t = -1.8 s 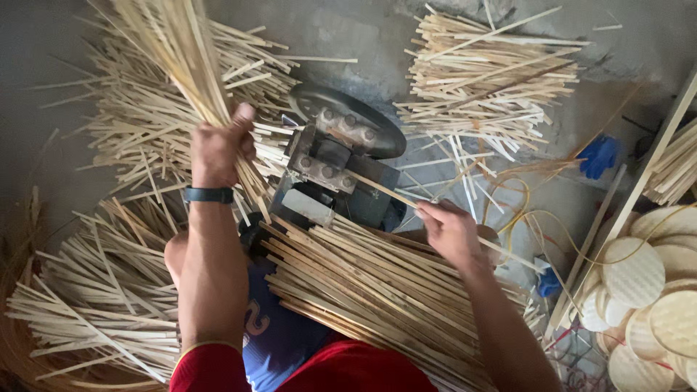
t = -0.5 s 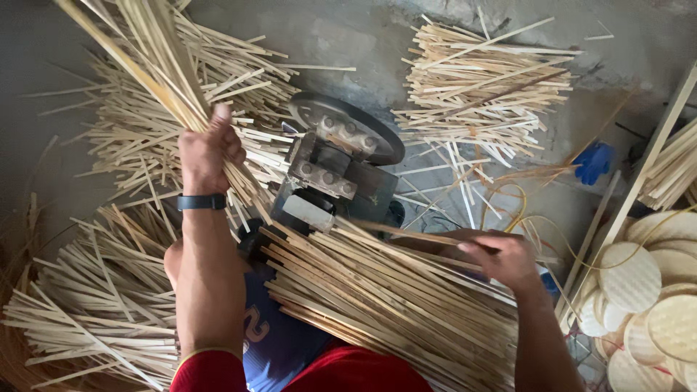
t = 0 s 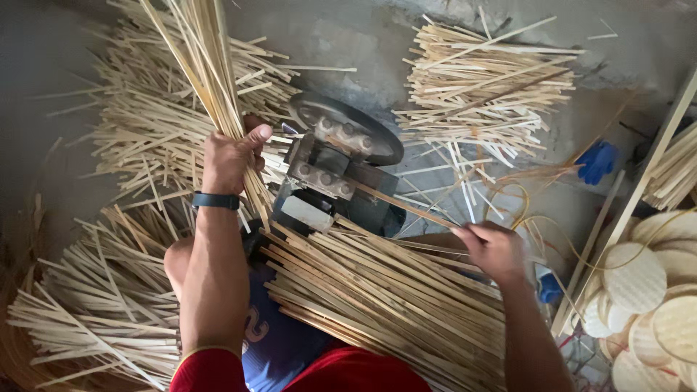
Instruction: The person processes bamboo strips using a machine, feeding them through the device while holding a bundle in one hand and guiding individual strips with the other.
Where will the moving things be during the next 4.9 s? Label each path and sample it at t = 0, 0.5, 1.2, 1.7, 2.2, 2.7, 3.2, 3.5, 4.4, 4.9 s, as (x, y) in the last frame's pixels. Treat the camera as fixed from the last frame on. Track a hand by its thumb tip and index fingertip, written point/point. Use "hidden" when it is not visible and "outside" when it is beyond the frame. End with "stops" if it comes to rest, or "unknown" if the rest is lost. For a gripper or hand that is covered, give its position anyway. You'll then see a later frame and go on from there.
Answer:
bundle of bamboo strips: (216, 87) (204, 90) (200, 86) (181, 81) (216, 85) (198, 87) (192, 85) (212, 89) (213, 87) (188, 87)
thin bamboo strip: (436, 220) (220, 114) hidden hidden hidden hidden hidden hidden hidden hidden
thin bamboo strip: hidden (443, 247) (370, 189) (199, 105) hidden hidden hidden hidden hidden hidden
thin bamboo strip: hidden hidden hidden (446, 253) (389, 197) (210, 104) hidden hidden hidden hidden
thin bamboo strip: hidden hidden hidden hidden hidden (430, 263) (440, 219) (300, 155) hidden hidden
thin bamboo strip: hidden hidden hidden hidden hidden hidden hidden hidden (371, 189) (200, 105)
left hand: (270, 126)/(259, 126) (251, 115)/(253, 116) (253, 117)/(238, 115) (224, 103)/(233, 106) (266, 122)/(256, 122) (244, 110)/(246, 113) (245, 111)/(236, 113) (262, 122)/(258, 117) (262, 122)/(252, 120) (231, 106)/(231, 107)
right hand: (457, 231)/(463, 227) (443, 247)/(439, 246) (426, 219)/(428, 212) (437, 248)/(432, 241) (406, 210)/(406, 196) (414, 256)/(411, 249) (415, 213)/(410, 203) (411, 242)/(418, 227) (412, 204)/(412, 199) (414, 258)/(421, 244)

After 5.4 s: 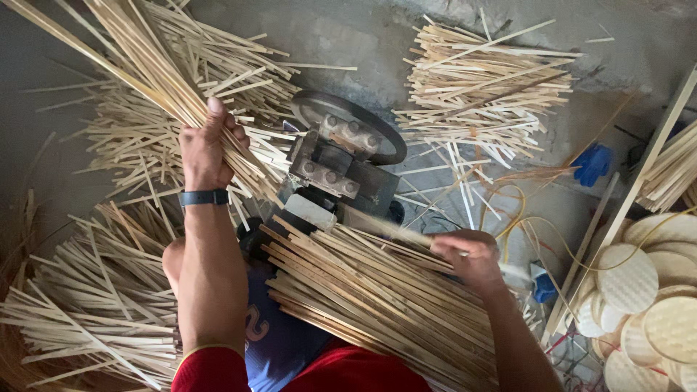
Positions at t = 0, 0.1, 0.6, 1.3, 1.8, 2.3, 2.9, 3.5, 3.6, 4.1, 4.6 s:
bundle of bamboo strips: (174, 89) (176, 89) (196, 90) (202, 82) (191, 84) (200, 81) (176, 89) (198, 83) (201, 83) (164, 86) (208, 86)
thin bamboo strip: (436, 244) (452, 232) (452, 232) (227, 104) hidden hidden hidden hidden hidden hidden hidden
thin bamboo strip: hidden hidden hidden (431, 248) (439, 216) (215, 108) hidden hidden hidden hidden hidden
thin bamboo strip: hidden hidden hidden hidden hidden (431, 259) (446, 240) (218, 106) (213, 102) hidden hidden
thin bamboo strip: hidden hidden hidden hidden hidden hidden hidden hidden hidden (456, 234) (306, 159)
left hand: (215, 101)/(227, 117) (228, 105)/(232, 117) (248, 120)/(240, 114) (252, 107)/(247, 103) (242, 108)/(234, 113) (248, 114)/(253, 113) (228, 111)/(234, 120) (249, 116)/(231, 128) (251, 116)/(241, 119) (215, 104)/(223, 112) (253, 126)/(253, 122)
right hand: (436, 249)/(434, 244) (445, 234)/(444, 224) (440, 232)/(445, 224) (421, 241)/(417, 239) (418, 204)/(420, 200) (416, 256)/(414, 254) (448, 247)/(455, 244) (414, 259)/(420, 251) (414, 262)/(411, 258) (442, 233)/(444, 221) (409, 237)/(418, 225)

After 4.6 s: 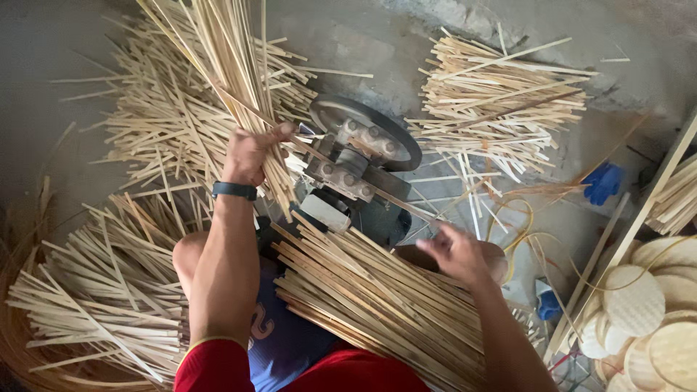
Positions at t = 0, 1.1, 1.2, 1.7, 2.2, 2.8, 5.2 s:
bundle of bamboo strips: (239, 85) (201, 84) (203, 83) (237, 81) (213, 83) (210, 84) (216, 83)
thin bamboo strip: hidden (441, 262) (444, 258) (409, 205) (228, 97) hidden hidden
thin bamboo strip: hidden hidden hidden hidden (451, 259) (461, 243) hidden
left hand: (278, 126)/(278, 123) (248, 103)/(248, 100) (252, 103)/(250, 101) (283, 122)/(270, 115) (256, 103)/(257, 100) (252, 109)/(258, 112) (261, 112)/(260, 108)
right hand: (422, 245)/(432, 234) (437, 263)/(438, 255) (440, 262)/(440, 256) (424, 220)/(427, 210) (445, 261)/(441, 256) (448, 235)/(448, 230) (535, 253)/(550, 254)

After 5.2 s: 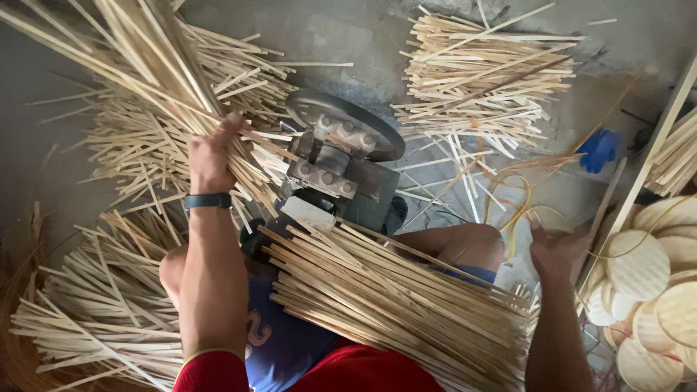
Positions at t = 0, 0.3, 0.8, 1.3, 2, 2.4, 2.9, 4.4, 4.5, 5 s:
bundle of bamboo strips: (183, 93) (174, 93) (189, 95) (198, 100) (215, 98) (212, 95) (204, 96) (195, 89) (190, 92) (150, 97)
thin bamboo strip: (425, 257) (427, 256) (458, 228) hidden hidden hidden hidden hidden hidden hidden
thin bamboo strip: hidden hidden hidden hidden hidden (435, 252) (429, 214) hidden hidden hidden
left hand: (234, 117)/(232, 113) (221, 111)/(231, 117) (239, 120)/(239, 121) (243, 121)/(246, 121) (258, 122)/(258, 120) (258, 121)/(252, 116) (255, 130)/(250, 133) (247, 129)/(241, 115) (243, 123)/(242, 115) (201, 106)/(211, 111)
right hand: (531, 229)/(546, 228) (435, 257)/(436, 246) (450, 229)/(448, 220) (506, 207)/(525, 193) (414, 267)/(412, 259) (423, 248)/(425, 241) (407, 206)/(410, 200) (413, 258)/(416, 248) (415, 261)/(415, 255) (438, 255)/(437, 243)

